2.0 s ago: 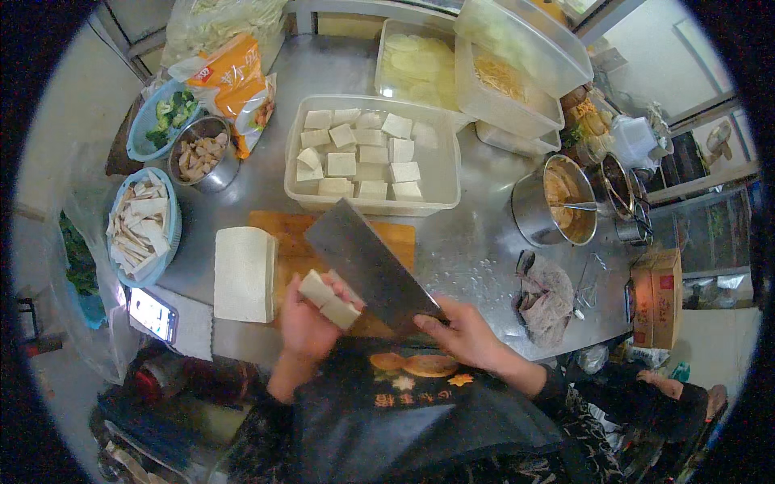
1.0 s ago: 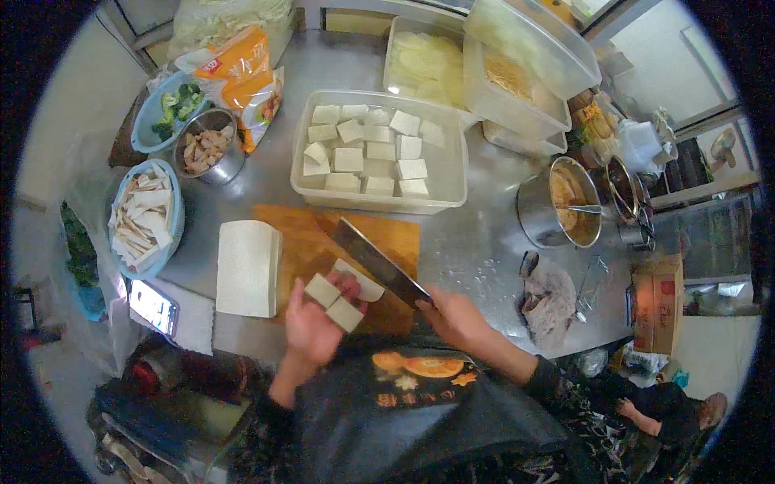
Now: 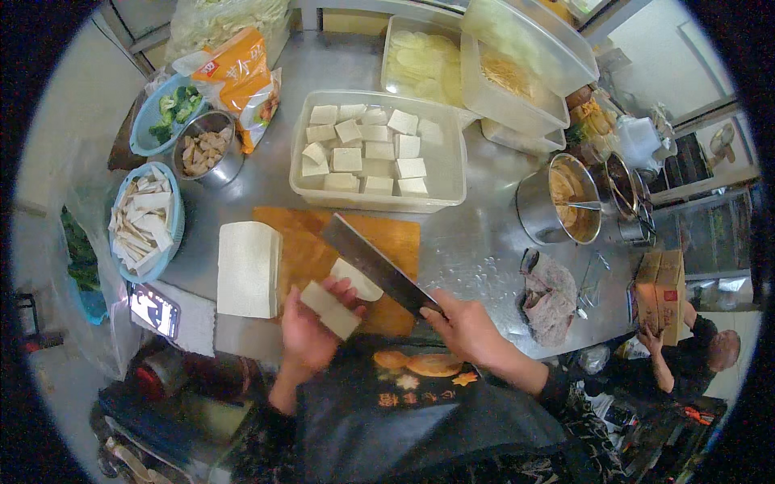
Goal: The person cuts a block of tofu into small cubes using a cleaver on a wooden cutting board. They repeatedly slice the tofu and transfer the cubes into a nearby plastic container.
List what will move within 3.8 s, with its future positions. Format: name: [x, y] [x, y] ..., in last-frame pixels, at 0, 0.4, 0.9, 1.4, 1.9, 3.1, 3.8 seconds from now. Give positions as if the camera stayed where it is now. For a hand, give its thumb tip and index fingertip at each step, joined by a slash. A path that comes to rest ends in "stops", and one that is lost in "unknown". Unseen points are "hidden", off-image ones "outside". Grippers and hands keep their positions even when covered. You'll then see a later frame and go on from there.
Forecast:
steel cleaver: [378, 265] [368, 275] [379, 263] [357, 285] [381, 255] [375, 259] [358, 277]
left hand: [296, 284]/[332, 280] [302, 284]/[335, 281] [299, 277]/[334, 270] [304, 265]/[339, 253] [287, 285]/[319, 280] [299, 283]/[330, 279] [308, 260]/[341, 249]
right hand: [427, 314]/[428, 301] [421, 318]/[420, 304] [425, 310]/[430, 300] [413, 333]/[405, 322] [431, 312]/[435, 303] [417, 303]/[421, 295] [414, 329]/[408, 325]

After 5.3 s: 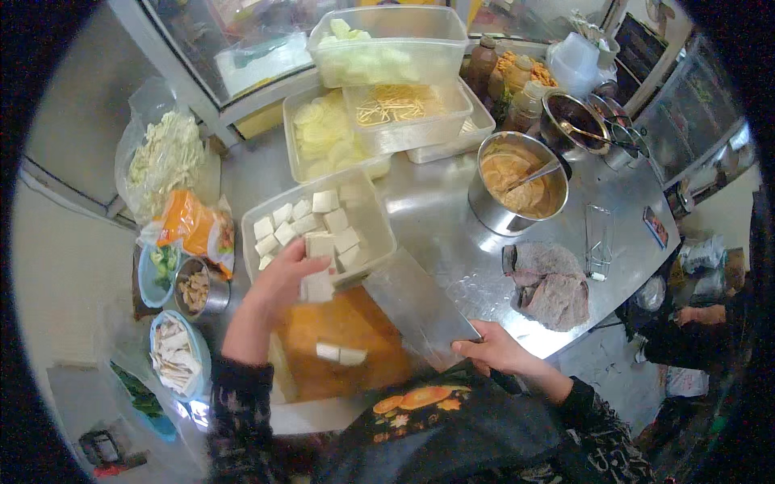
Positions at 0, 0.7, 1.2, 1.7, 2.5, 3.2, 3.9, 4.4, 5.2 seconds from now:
steel cleaver: [418, 307] [429, 310] [423, 312] [423, 314] [421, 316] [421, 318] [417, 319] [385, 325] [346, 345]
stack of square tofu slices: [318, 266] [351, 225] [319, 210] [346, 207] [354, 215] [333, 203] [332, 207] [338, 218] [338, 218]
left hand: [328, 260]/[330, 245] [358, 227]/[354, 218] [327, 209]/[325, 187] [352, 219]/[350, 183] [357, 221]/[360, 199] [356, 224]/[361, 205] [339, 212]/[335, 196] [342, 366]/[322, 356] [354, 356]/[334, 348]
right hand: [456, 346]/[455, 343] [463, 348]/[459, 342] [458, 349]/[453, 342] [459, 350]/[454, 343] [457, 353]/[451, 344] [457, 353]/[449, 343] [457, 354]/[452, 346] [433, 360]/[434, 349] [406, 367]/[395, 353]

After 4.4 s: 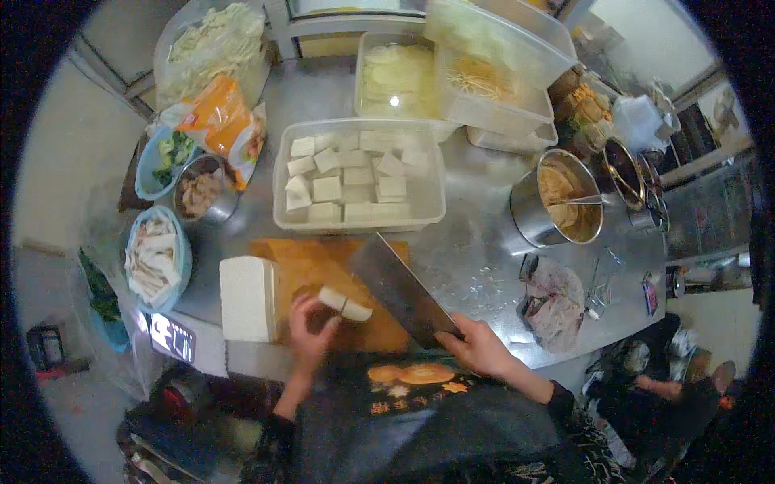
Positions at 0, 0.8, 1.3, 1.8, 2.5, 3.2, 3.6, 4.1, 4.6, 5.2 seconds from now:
steel cleaver: [401, 289] [353, 298] [358, 293] [355, 300] [345, 284] [348, 291] [349, 297] [341, 296] [343, 296] [346, 300]
small split piece of tofu: [345, 304] [345, 304] [345, 304] [345, 304] [345, 304] [345, 304] [345, 304] [345, 304] [330, 314] [330, 323]
pair of square tofu slices: hidden hidden hidden hidden hidden [319, 328] [324, 315] [326, 314] [325, 323] [323, 336]
left hand: [335, 319]/[317, 302] [350, 312]/[332, 297] [351, 315]/[329, 301] [350, 314]/[330, 299] [293, 294]/[307, 278] [309, 313]/[319, 307] [341, 308]/[323, 297] [343, 306]/[325, 297] [304, 285]/[333, 270] [303, 302]/[334, 291]
right hand: [440, 338]/[441, 328] [410, 338]/[403, 321] [410, 337]/[406, 320] [410, 341]/[409, 328] [395, 333]/[394, 317] [400, 334]/[403, 323] [400, 335]/[402, 323] [396, 333]/[394, 322] [390, 341]/[386, 331] [392, 341]/[384, 329]

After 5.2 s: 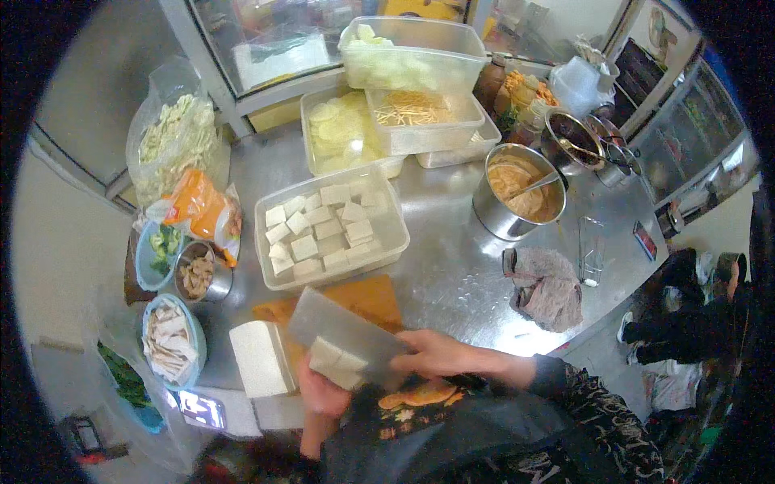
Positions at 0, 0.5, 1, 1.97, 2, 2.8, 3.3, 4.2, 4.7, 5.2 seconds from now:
steel cleaver: [345, 336] [420, 299] [440, 295] [426, 299] [426, 299] [409, 310] [423, 299] [430, 289] [417, 302] [421, 323]
small split piece of tofu: [338, 361] [406, 310] [422, 307] [413, 312] [413, 312] [402, 334] [414, 324] [357, 289] hidden hidden
pair of square tofu slices: [335, 374] [312, 276] [346, 187] [359, 202] [357, 200] hidden hidden hidden hidden hidden
left hand: [310, 348]/[335, 333] [319, 266]/[324, 259] [350, 186]/[348, 175] [358, 199]/[355, 191] [354, 197]/[351, 190] [378, 308]/[364, 295] [316, 239]/[313, 230] [353, 276]/[357, 274] [251, 325]/[216, 307] [265, 348]/[225, 319]
right hand: [394, 362]/[386, 354] [459, 335]/[451, 327] [472, 332]/[467, 331] [464, 335]/[459, 331] [465, 335]/[460, 332] [450, 348]/[443, 339] [459, 341]/[455, 335] [461, 334]/[458, 326] [454, 341]/[452, 334] [463, 363]/[460, 351]

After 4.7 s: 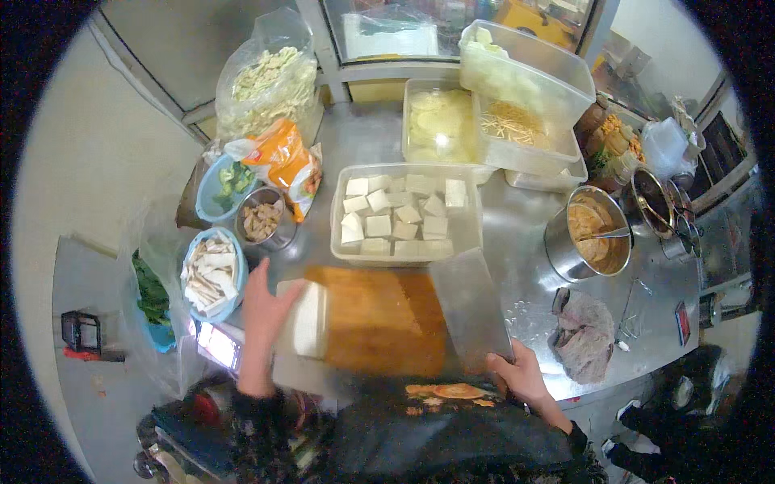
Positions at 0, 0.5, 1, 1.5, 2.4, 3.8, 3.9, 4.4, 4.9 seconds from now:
steel cleaver: [469, 310] [467, 330] [476, 343] [488, 326] [456, 323] [392, 321] [391, 320] [387, 322] [387, 326]
large rectangular tofu slab: [304, 318] [306, 318] [365, 354] [384, 334] stops
left hand: [303, 284]/[271, 256] [305, 308]/[275, 270] [341, 326]/[349, 315] [366, 332]/[362, 320] [398, 341]/[407, 297] [354, 338]/[349, 322] [355, 338]/[351, 323] [353, 341]/[355, 330] [351, 341]/[354, 329]
right hand: [490, 357]/[490, 350] [491, 380]/[491, 368] [495, 394]/[494, 383] [510, 376]/[507, 370] [477, 368]/[478, 362] [447, 338]/[440, 324] [450, 338]/[440, 323] [444, 339]/[436, 326] [445, 338]/[432, 324]

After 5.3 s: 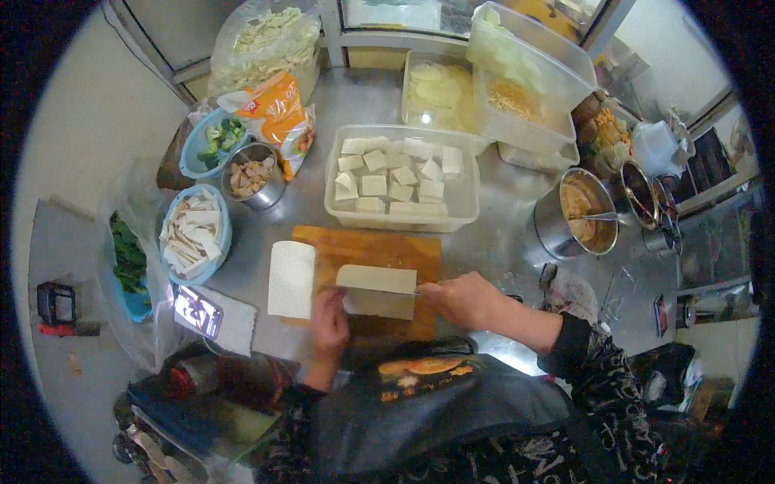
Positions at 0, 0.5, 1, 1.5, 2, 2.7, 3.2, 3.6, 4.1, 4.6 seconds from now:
steel cleaver: [373, 289] [364, 291] [368, 296] [426, 259] [434, 266] [399, 261] [408, 257] [397, 263] [405, 259] [391, 274]
left hand: [337, 309]/[342, 295] [336, 313]/[340, 300] [337, 311]/[335, 300] [377, 309]/[395, 264] [392, 298]/[360, 250] [392, 310]/[364, 267] [374, 273]/[378, 261] [373, 273]/[377, 263] [352, 243]/[371, 234] [347, 257]/[377, 250]
right hand: [435, 304]/[423, 290] [428, 305]/[419, 295] [432, 308]/[417, 295] [466, 303]/[466, 293] [469, 303]/[474, 300] [442, 301]/[442, 291] [451, 302]/[451, 289] [451, 308]/[448, 297] [444, 304]/[447, 293] [434, 317]/[434, 308]

